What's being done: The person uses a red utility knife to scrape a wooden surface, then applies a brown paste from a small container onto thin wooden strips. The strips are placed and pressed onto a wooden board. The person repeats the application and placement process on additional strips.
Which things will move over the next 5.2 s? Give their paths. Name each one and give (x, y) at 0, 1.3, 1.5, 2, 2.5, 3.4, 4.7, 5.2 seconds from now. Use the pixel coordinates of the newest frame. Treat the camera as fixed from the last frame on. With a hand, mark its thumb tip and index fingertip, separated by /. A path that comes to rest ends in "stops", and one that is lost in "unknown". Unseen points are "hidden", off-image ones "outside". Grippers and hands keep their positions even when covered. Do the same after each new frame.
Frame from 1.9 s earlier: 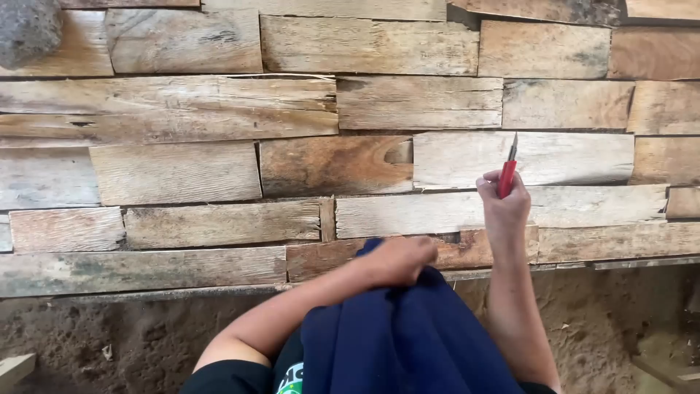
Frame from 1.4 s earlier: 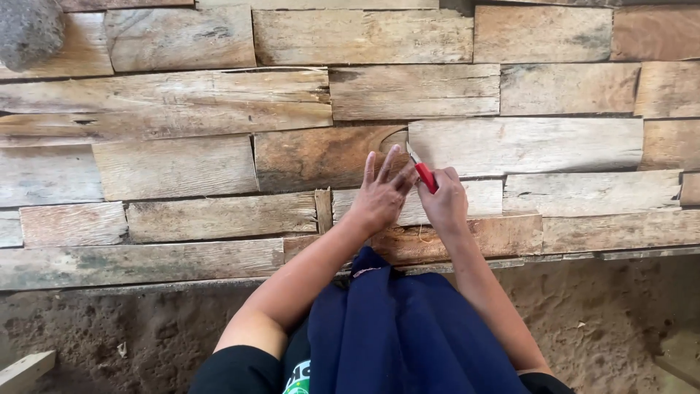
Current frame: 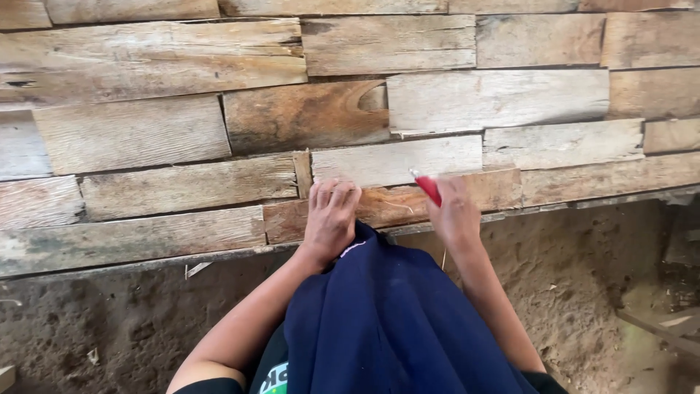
red utility knife: (428, 188) (411, 135) (413, 190) (401, 201) (420, 198) (427, 215) (347, 155) (326, 127)
left hand: (350, 210)/(360, 191) (370, 163)/(392, 129) (393, 160)/(402, 133) (393, 159)/(403, 132) (354, 199)/(362, 188) (310, 204)/(317, 193) (285, 180)/(268, 150) (254, 67)/(231, 32)
right hand: (426, 201)/(434, 188) (402, 149)/(411, 147) (405, 208)/(412, 203) (404, 215)/(413, 201) (410, 210)/(423, 211) (421, 228)/(419, 219) (339, 159)/(339, 146) (328, 134)/(321, 111)

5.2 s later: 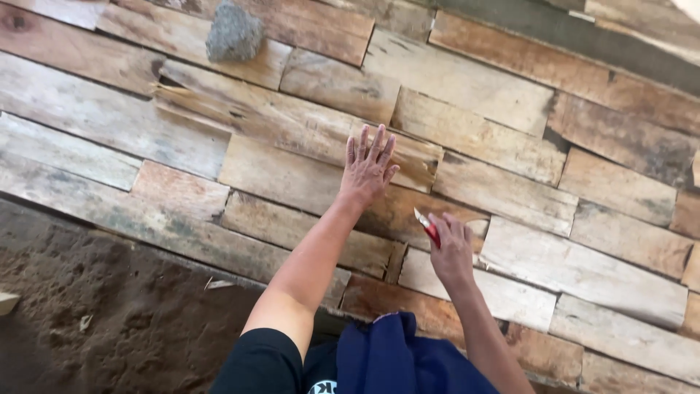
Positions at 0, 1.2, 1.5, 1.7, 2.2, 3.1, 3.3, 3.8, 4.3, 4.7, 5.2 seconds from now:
red utility knife: (430, 230) (458, 174) (454, 142) (458, 140) (457, 141) (461, 202) (442, 225) (434, 227) (500, 269) (504, 252) (488, 245)
left hand: (399, 167)/(393, 138) (393, 165)/(384, 134) (394, 168)/(384, 133) (394, 168)/(384, 133) (394, 166)/(384, 133) (395, 163)/(391, 130) (396, 184)/(394, 155) (392, 224)/(396, 194) (458, 255)/(466, 226) (465, 251)/(465, 219) (465, 252)/(471, 223)
right hand: (428, 236)/(432, 217) (447, 178)/(450, 181) (434, 152)/(440, 160) (439, 156)/(444, 159) (438, 149)/(441, 154) (446, 207)/(452, 204) (431, 236)/(440, 222) (424, 238)/(438, 216) (488, 277)/(495, 273) (499, 253)/(502, 248) (490, 256)/(493, 256)

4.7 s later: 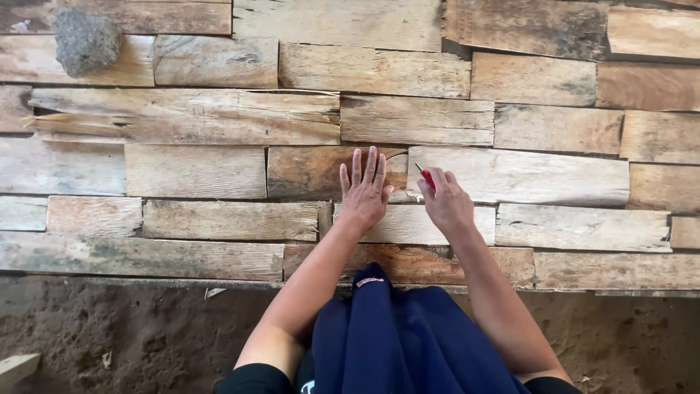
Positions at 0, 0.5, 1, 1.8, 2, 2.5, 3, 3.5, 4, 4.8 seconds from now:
red utility knife: (427, 178) (411, 179) (408, 183) (431, 211) (429, 223) (313, 249) (64, 323) outside outside outside
left hand: (392, 189)/(384, 157) (392, 190)/(389, 159) (391, 189)/(389, 157) (389, 202)/(382, 169) (360, 251)/(346, 225) (216, 323)/(215, 302) outside outside outside outside
right hand: (420, 181)/(426, 175) (412, 186)/(419, 186) (405, 189)/(412, 190) (414, 233)/(416, 226) (406, 248)/(407, 242) (265, 274)/(268, 268) outside outside outside outside

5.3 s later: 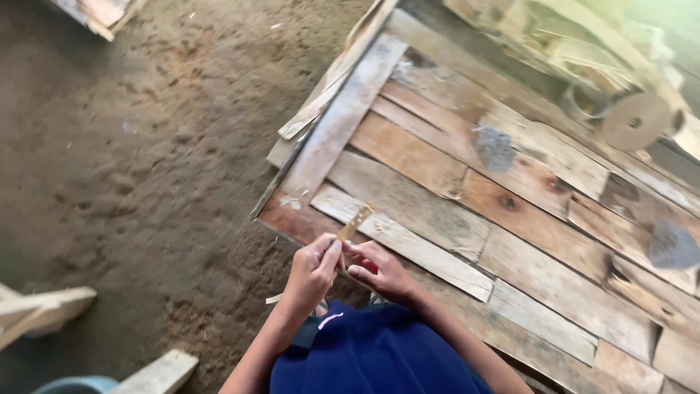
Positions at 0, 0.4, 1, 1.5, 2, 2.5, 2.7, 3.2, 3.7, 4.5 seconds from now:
perforated brown paper tape strip: (346, 233) (430, 236) (495, 200) (488, 159) (476, 208) (452, 268) (462, 276) (463, 194) (451, 201) (472, 167)
small plastic tub with yellow-brown contents: (587, 102) (587, 102) (587, 102) (588, 100) (569, 150) (422, 213) stops
left hand: (335, 244)/(349, 257) (455, 253)/(463, 265) (608, 193)/(611, 208) (594, 142)/(600, 151) (623, 179)/(626, 191) (544, 268)/(550, 278) (503, 267)/(512, 280) (433, 232)/(440, 246) (441, 227)/(448, 243) (410, 230)/(414, 241)
right hand: (347, 270)/(345, 248) (529, 238)/(498, 226) (612, 150)/(599, 156) (579, 116)/(575, 111) (575, 176)/(564, 171) (447, 237)/(433, 230) (478, 219)/(479, 229) (591, 166)/(612, 167) (490, 174)/(480, 183) (430, 246)/(416, 215)

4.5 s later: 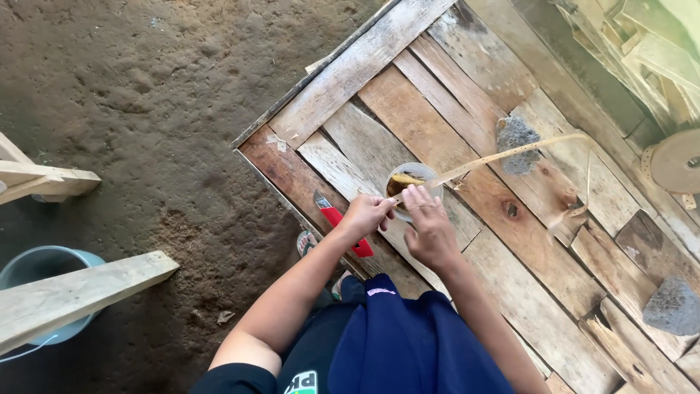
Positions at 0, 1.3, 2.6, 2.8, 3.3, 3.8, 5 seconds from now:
perforated brown paper tape strip: (492, 159) (326, 189) (390, 194) (387, 191) (331, 170) (324, 178) (421, 142)
left hand: (393, 206)/(394, 219) (171, 193)/(218, 233) (392, 205)/(389, 215) (388, 199)/(390, 209) (313, 173)/(327, 179) (305, 178)/(319, 188) (308, 186)/(319, 160)
right hand: (408, 229)/(402, 191) (417, 225)/(404, 191) (412, 224)/(401, 190) (413, 226)/(401, 191) (413, 227)/(402, 191) (403, 229)/(399, 190) (588, 93)/(592, 85)

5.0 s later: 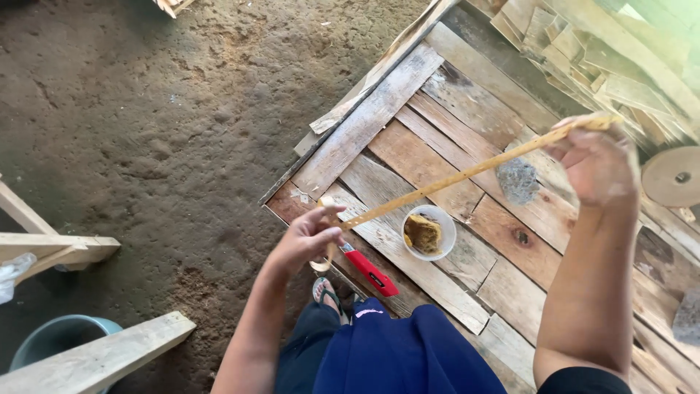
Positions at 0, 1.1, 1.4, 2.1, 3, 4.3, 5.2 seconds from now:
perforated brown paper tape strip: (437, 186) (407, 69) (416, 80) (398, 113) (395, 117) (394, 115) (388, 118)
left hand: (340, 233)/(347, 210) (373, 140)/(389, 132) (378, 135)/(377, 143) (373, 140)/(376, 143) stops
right hand: (571, 135)/(573, 129) outside outside (448, 52)/(452, 55) (447, 58)/(457, 57) (437, 14)/(442, 14) (412, 37)/(415, 25)

